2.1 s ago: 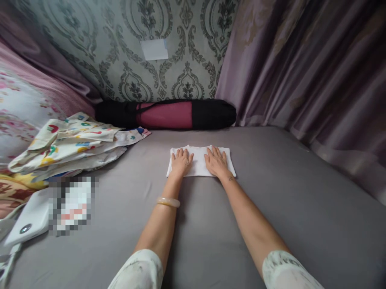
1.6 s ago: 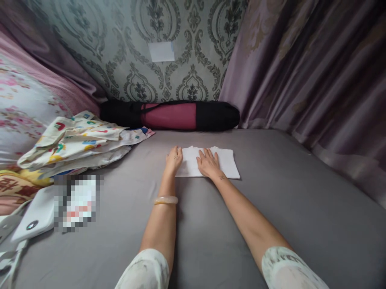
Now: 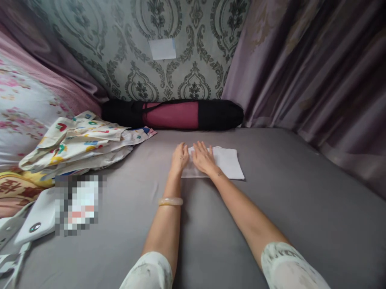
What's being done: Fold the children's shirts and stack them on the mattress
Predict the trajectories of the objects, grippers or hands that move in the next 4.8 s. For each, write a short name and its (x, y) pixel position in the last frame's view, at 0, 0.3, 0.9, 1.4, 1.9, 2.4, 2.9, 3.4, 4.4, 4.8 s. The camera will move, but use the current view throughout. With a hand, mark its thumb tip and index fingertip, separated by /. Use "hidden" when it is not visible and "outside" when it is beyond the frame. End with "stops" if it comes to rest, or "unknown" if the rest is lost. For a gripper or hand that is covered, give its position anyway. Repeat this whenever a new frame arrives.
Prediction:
white children's shirt: (210, 162) (210, 162) (210, 162) (210, 162) (207, 163) (211, 160) (217, 164) (212, 179) (208, 175) (208, 175)
left hand: (186, 147)/(186, 144) (202, 154)/(198, 148) (193, 153)/(188, 150) (193, 153)/(189, 150) (181, 152)/(184, 150) (184, 148)/(184, 146) (178, 158)/(182, 157) (174, 191)/(183, 189) (210, 174)/(203, 163) (210, 172)/(205, 163)
right hand: (193, 152)/(194, 145) (212, 156)/(214, 149) (221, 155)/(223, 149) (225, 153)/(222, 150) (230, 152)/(227, 147) (234, 148)/(231, 145) (249, 164)/(244, 163) (252, 193)/(241, 191) (212, 175)/(207, 164) (212, 173)/(207, 165)

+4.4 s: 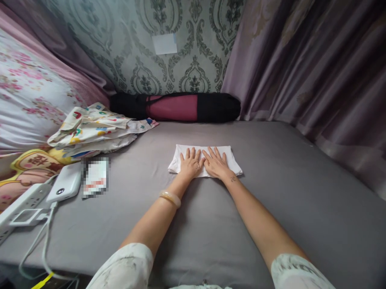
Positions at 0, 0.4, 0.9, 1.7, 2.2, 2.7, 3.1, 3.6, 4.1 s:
left hand: (204, 159)/(200, 150) (204, 158)/(201, 150) (204, 154)/(204, 148) (197, 154)/(193, 148) (190, 151)/(183, 146) (187, 147)/(183, 143) (182, 146)/(180, 143) (180, 145)/(179, 144) (176, 144)/(177, 144)
right hand: (206, 160)/(203, 151) (206, 158)/(203, 152) (207, 156)/(204, 148) (214, 155)/(212, 147) (222, 153)/(224, 146) (217, 153)/(219, 147) (210, 155)/(211, 147) (197, 156)/(199, 149) (187, 156)/(190, 149)

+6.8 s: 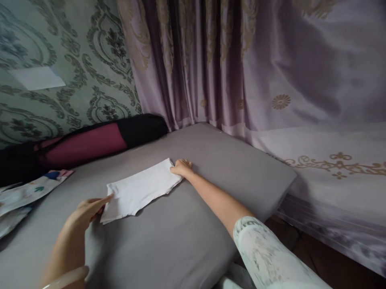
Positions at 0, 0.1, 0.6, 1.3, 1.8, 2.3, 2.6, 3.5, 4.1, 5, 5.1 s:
white children's shirt: (141, 189) (142, 189) (173, 168) (233, 152) (229, 156) stops
right hand: (172, 169)/(175, 166) (172, 171)/(175, 166) (199, 157)/(201, 159) (251, 135)/(248, 134) (244, 142)/(241, 138) (235, 143)/(238, 140) (234, 144)/(237, 141) (217, 162)/(216, 160) (215, 160)/(213, 159) (165, 169)/(164, 173) (165, 166)/(164, 168)

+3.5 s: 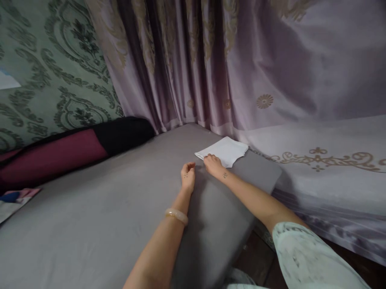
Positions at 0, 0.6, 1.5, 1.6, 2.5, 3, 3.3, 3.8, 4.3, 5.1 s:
cream collared shirt with colorful letter print: hidden hidden hidden hidden hidden hidden hidden outside (77, 177) (92, 184)
left hand: (194, 168)/(194, 164) (174, 184)/(173, 179) (168, 181)/(168, 176) (153, 183)/(153, 178) outside unknown
right hand: (207, 164)/(206, 162) (205, 162)/(202, 161) (152, 176)/(151, 180) (152, 173)/(151, 176) (115, 206)/(112, 206) (115, 207)/(111, 207) (115, 207)/(110, 208) (113, 205)/(104, 205) (134, 158)/(126, 162) (130, 155)/(135, 153)

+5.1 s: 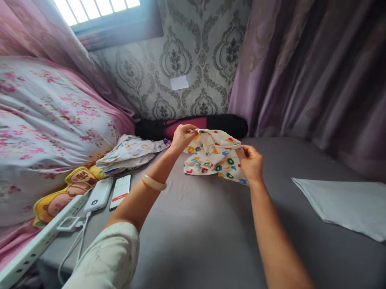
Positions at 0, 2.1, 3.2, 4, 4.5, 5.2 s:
cream collared shirt with colorful letter print: (215, 156) (210, 135) (206, 179) (212, 204) (213, 192) (213, 195)
right hand: (236, 147)/(237, 147) (248, 85)/(247, 89) (275, 81)/(268, 84) (236, 160)/(233, 161) (234, 154)/(231, 155) (223, 155)/(223, 155)

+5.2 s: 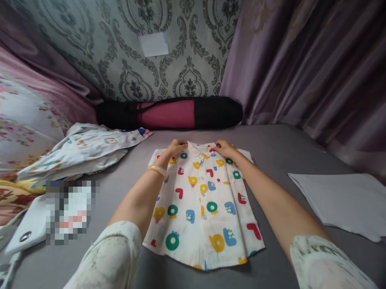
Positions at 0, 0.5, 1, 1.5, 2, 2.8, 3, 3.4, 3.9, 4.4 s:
left hand: (187, 145)/(186, 148) (174, 147)/(168, 152) (156, 155)/(150, 156) (152, 154)/(150, 152) (152, 154)/(149, 151) (157, 189)/(155, 185) (153, 206)/(147, 211) (151, 216)/(143, 224) (154, 218)/(152, 207) (155, 214)/(155, 214)
right hand: (214, 147)/(214, 147) (228, 145)/(231, 152) (244, 156)/(247, 156) (247, 153)/(247, 153) (250, 154)/(250, 155) (245, 183)/(242, 183) (251, 210)/(256, 219) (251, 224)/(260, 233) (251, 224)/(245, 210) (251, 222)/(246, 222)

